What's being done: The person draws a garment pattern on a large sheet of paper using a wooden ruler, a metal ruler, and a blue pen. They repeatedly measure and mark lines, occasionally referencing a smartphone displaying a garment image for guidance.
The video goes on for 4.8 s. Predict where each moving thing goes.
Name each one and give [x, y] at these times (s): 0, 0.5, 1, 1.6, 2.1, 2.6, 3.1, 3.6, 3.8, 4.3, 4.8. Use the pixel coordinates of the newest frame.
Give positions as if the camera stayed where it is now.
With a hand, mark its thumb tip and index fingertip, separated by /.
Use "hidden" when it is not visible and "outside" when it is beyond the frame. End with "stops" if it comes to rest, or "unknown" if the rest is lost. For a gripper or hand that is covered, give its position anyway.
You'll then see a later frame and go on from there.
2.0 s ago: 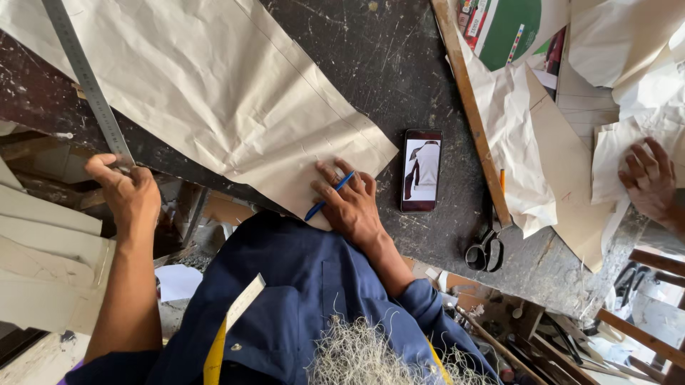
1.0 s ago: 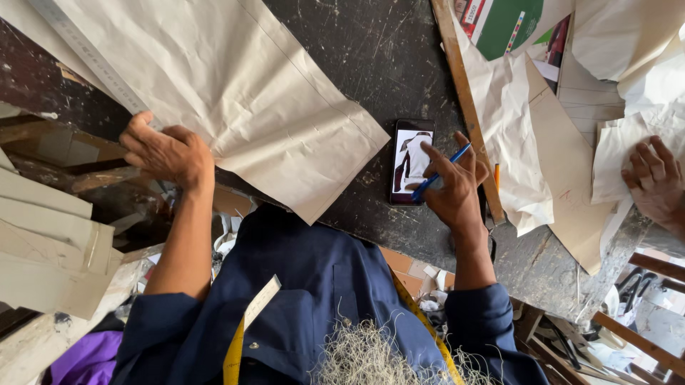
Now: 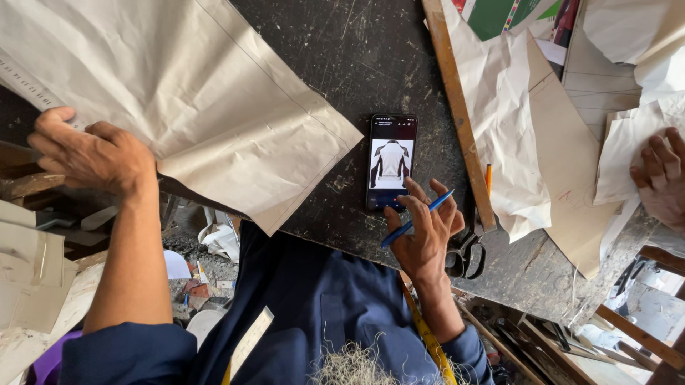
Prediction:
metal ruler: [27, 86] [27, 94] [21, 92] [11, 80] [16, 85] [13, 84] [7, 85] outside outside outside outside
blue pen: [417, 218] [442, 183] [419, 163] [396, 213] [439, 172] [431, 167] [435, 178] [434, 203] [436, 206] [441, 229] [416, 262]
left hand: [96, 135]/[71, 117] [94, 146]/[72, 125] [96, 145]/[73, 127] [99, 144]/[72, 126] [96, 145]/[69, 122] [98, 146]/[71, 126] [98, 146]/[71, 129] [98, 147]/[72, 133] stops
right hand: [386, 212]/[401, 201] [409, 173]/[418, 167] [367, 200]/[408, 138] [371, 214]/[379, 186] [404, 168]/[417, 155] [384, 178]/[408, 145] [387, 194]/[414, 151] [390, 215]/[419, 174] [391, 217]/[421, 177] [393, 228]/[420, 210] [393, 242]/[409, 260]

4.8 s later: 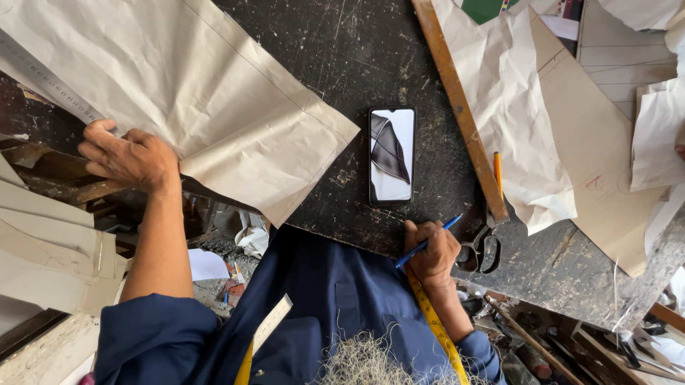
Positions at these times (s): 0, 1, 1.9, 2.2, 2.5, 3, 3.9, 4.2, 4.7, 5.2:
metal ruler: [45, 77] [41, 64] outside stops
curved wooden ruler: [459, 107] [459, 107] [463, 98] [438, 96] [467, 99] [469, 103] [201, 125] [198, 126] [179, 115] [177, 115]
blue pen: [428, 241] [484, 197] [452, 195] [451, 175] [467, 177] [484, 200] [324, 211] [310, 191] [300, 181] [316, 202]
large paper sleeve pattern: [171, 86] [171, 86] [156, 82] [153, 97] [171, 113] [171, 120] [139, 82] [128, 75] [130, 67] [130, 67]
left hand: [134, 138]/[113, 128] [139, 133]/[118, 126] [295, 130]/[259, 83] [295, 170]/[262, 122] [287, 185]/[255, 135] [281, 195]/[258, 144] [161, 115]/[123, 63] [120, 78]/[95, 55] [102, 34]/outside [118, 34]/outside
right hand: [405, 221]/[421, 239] [457, 181]/[470, 178] [403, 192]/[453, 179] [398, 181]/[450, 158] [415, 179]/[470, 156] [449, 188]/[479, 174] [302, 210]/[307, 185] [294, 191]/[292, 168] [295, 190]/[273, 157] [304, 201]/[293, 181]

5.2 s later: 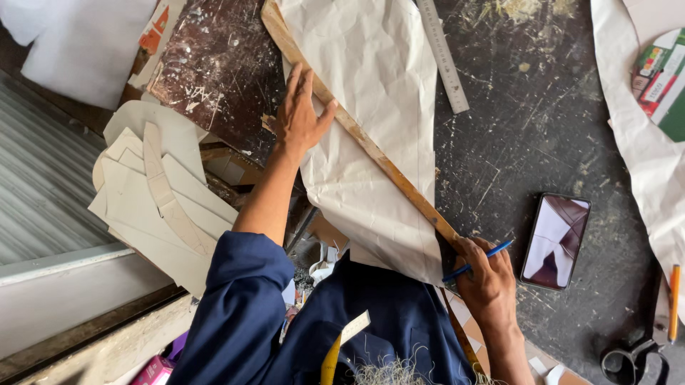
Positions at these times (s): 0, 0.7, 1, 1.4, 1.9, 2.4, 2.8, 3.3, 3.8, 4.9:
curved wooden ruler: [380, 160] [359, 152] [354, 152] [355, 148] [362, 156] [353, 155] [353, 153] [367, 152] [364, 151] [376, 165]
blue pen: [477, 261] [540, 318] [552, 307] [539, 304] [534, 311] [539, 324] [522, 306] [514, 319] [510, 317] [506, 312]
left hand: [341, 92]/[308, 52] [326, 115]/[304, 77] [331, 107]/[303, 74] [338, 106]/[306, 75] [345, 101]/[307, 66] [332, 101]/[302, 73] [333, 109]/[304, 70] [337, 107]/[304, 69] [338, 107]/[307, 68] [331, 106]/[300, 63]
right hand: [460, 257]/[460, 237] [531, 290]/[539, 283] [540, 286]/[553, 274] [531, 287]/[541, 274] [521, 302]/[531, 283] [526, 302]/[539, 296] [510, 292]/[521, 279] [497, 294]/[508, 292] [487, 295]/[504, 293] [481, 290]/[494, 287]

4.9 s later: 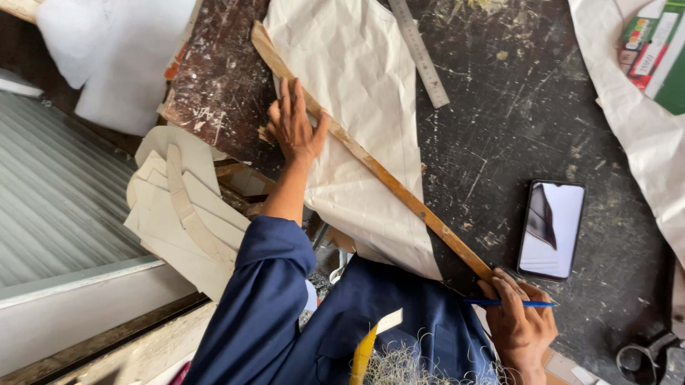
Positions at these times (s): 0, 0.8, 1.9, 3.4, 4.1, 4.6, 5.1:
curved wooden ruler: [369, 163] [346, 151] [375, 168] [356, 142] [347, 132] [330, 119] [337, 126]
blue pen: [510, 303] [557, 289] [558, 304] [477, 257] [354, 85] [281, 31] [321, 73]
left hand: [327, 111]/[295, 74] [323, 117]/[294, 81] [325, 112]/[293, 74] [309, 102]/[287, 67] stops
right hand: [484, 282]/[496, 277] [532, 273]/[552, 252] [548, 295]/[546, 273] [460, 238]/[467, 232] [339, 75]/[337, 76] [272, 29]/[273, 29] [310, 72]/[309, 75]

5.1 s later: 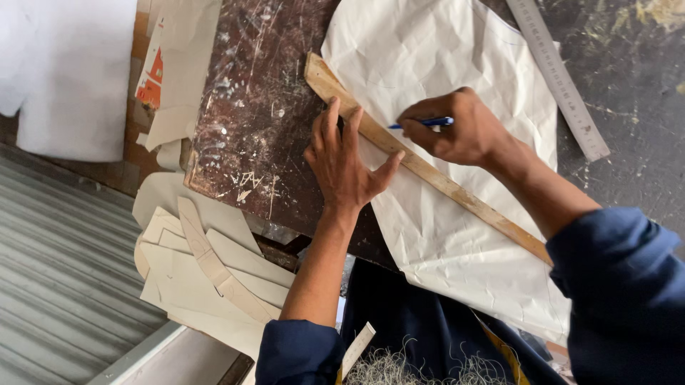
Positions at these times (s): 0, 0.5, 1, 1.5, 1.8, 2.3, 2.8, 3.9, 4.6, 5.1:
curved wooden ruler: [444, 186] [443, 185] [442, 183] [442, 187] [420, 186] [404, 183] [419, 191] [422, 195] [456, 209] [420, 191]
blue pen: [424, 123] [418, 123] [354, 61] [491, 215] [650, 338] outside outside outside outside outside
left hand: [401, 151]/[359, 107] [402, 152]/[358, 107] [403, 155]/[359, 110] [401, 159]/[359, 120] [383, 160]/[348, 119] [366, 155]/[349, 135] [377, 165]/[376, 138] [384, 160]/[377, 131] [386, 152]/[375, 128] [380, 152]/[379, 130]
right hand: [412, 125]/[402, 124] [416, 135]/[435, 142] [335, 65]/[339, 63] [470, 218]/[461, 199] [627, 329]/[633, 307] outside outside outside outside outside

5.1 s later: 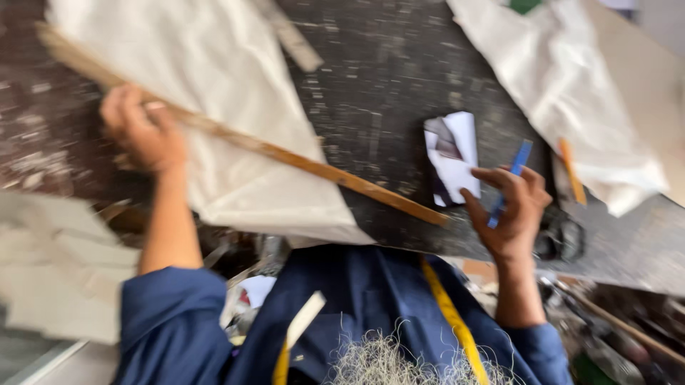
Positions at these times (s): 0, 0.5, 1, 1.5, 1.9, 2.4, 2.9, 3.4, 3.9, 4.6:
curved wooden ruler: [246, 141] [251, 144] [247, 143] [244, 142] [225, 143] [245, 120] [341, 119] [361, 130] stops
blue pen: [510, 183] [512, 190] [513, 195] [483, 211] [400, 185] [416, 254] [411, 271] [502, 164] [507, 159] [514, 168]
left hand: [148, 101]/[136, 79] [150, 105]/[131, 81] [149, 108]/[132, 81] [155, 93]/[136, 75] [137, 85]/[98, 67] [252, 147]/[236, 105] [262, 158]/[248, 110] [259, 152]/[243, 107] [251, 145]/[236, 108] [253, 151]/[235, 112]
right hand: [464, 191]/[487, 171] [465, 195]/[488, 178] [469, 198]/[493, 183] [457, 213]/[460, 204] [385, 205]/[380, 182] [386, 257]/[395, 240] [385, 259]/[400, 247] [457, 205]/[479, 152] [470, 170]/[480, 162] [474, 175]/[488, 177]

